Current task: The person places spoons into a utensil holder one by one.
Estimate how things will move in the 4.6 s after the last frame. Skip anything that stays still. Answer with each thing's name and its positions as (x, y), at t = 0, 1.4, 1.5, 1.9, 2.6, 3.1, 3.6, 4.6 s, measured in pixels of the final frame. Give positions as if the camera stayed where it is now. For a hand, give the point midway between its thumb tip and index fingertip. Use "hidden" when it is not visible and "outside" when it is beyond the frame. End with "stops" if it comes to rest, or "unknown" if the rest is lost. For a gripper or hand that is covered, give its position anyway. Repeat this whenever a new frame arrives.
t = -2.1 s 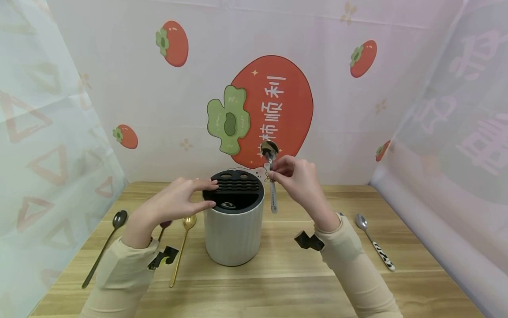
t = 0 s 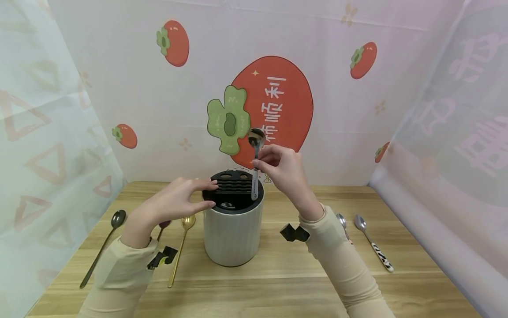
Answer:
short silver spoon: (256, 164) (254, 175) (254, 176) (254, 181) (253, 187) (231, 205) hidden hidden
right hand: (255, 161) (253, 174) (253, 175) (253, 179) (254, 185) (257, 185) (271, 187) (288, 200)

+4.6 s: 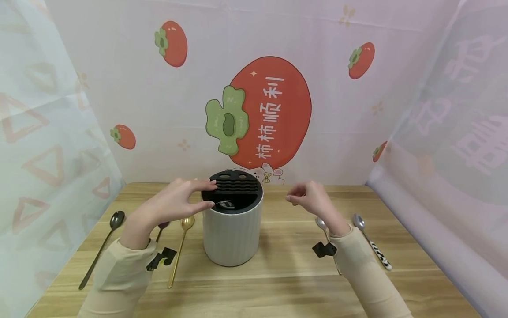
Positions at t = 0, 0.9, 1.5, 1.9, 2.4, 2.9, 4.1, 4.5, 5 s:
right hand: (287, 200) (305, 211) (315, 219) (319, 223) (326, 229) (330, 234) (331, 242) stops

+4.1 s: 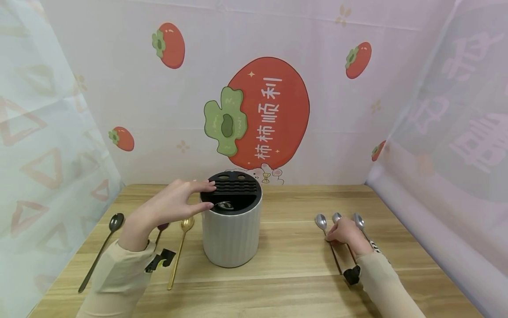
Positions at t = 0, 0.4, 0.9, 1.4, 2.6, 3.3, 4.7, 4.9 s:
long silver spoon: (331, 245) (331, 244) (331, 244) (329, 244) (329, 242) (329, 240) (325, 233) (322, 232)
right hand: (330, 241) (330, 242) (329, 242) (328, 241) (329, 239) (329, 237) (324, 229) (322, 228)

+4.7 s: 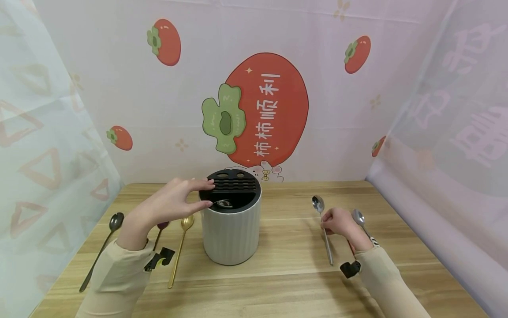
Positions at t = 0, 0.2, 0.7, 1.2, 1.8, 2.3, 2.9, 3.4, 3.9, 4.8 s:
long silver spoon: (325, 231) (322, 230) (318, 226) (310, 221) (303, 217) (298, 212) (293, 206) (284, 199) (278, 191) (270, 178)
right hand: (324, 226) (322, 225) (316, 221) (310, 217) (302, 212) (297, 208) (293, 202) (282, 195) (276, 188) (268, 176)

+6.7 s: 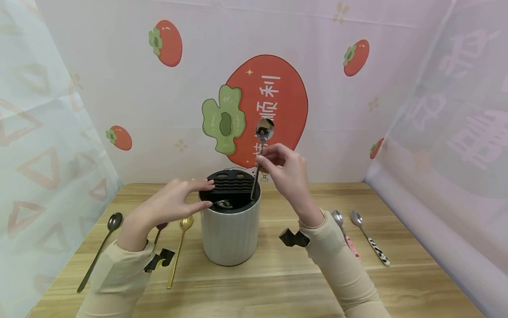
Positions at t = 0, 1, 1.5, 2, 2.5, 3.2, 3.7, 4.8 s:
long silver spoon: (259, 161) (258, 172) (256, 174) (255, 179) (255, 183) (253, 188) (229, 204) (229, 204)
right hand: (257, 156) (258, 166) (257, 168) (256, 174) (255, 178) (253, 182) (256, 183) (284, 191)

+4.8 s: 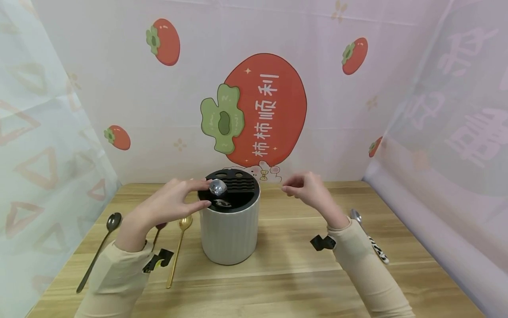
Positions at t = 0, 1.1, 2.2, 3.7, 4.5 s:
right hand: (283, 190) (309, 199) (329, 210) (343, 228) (344, 232)

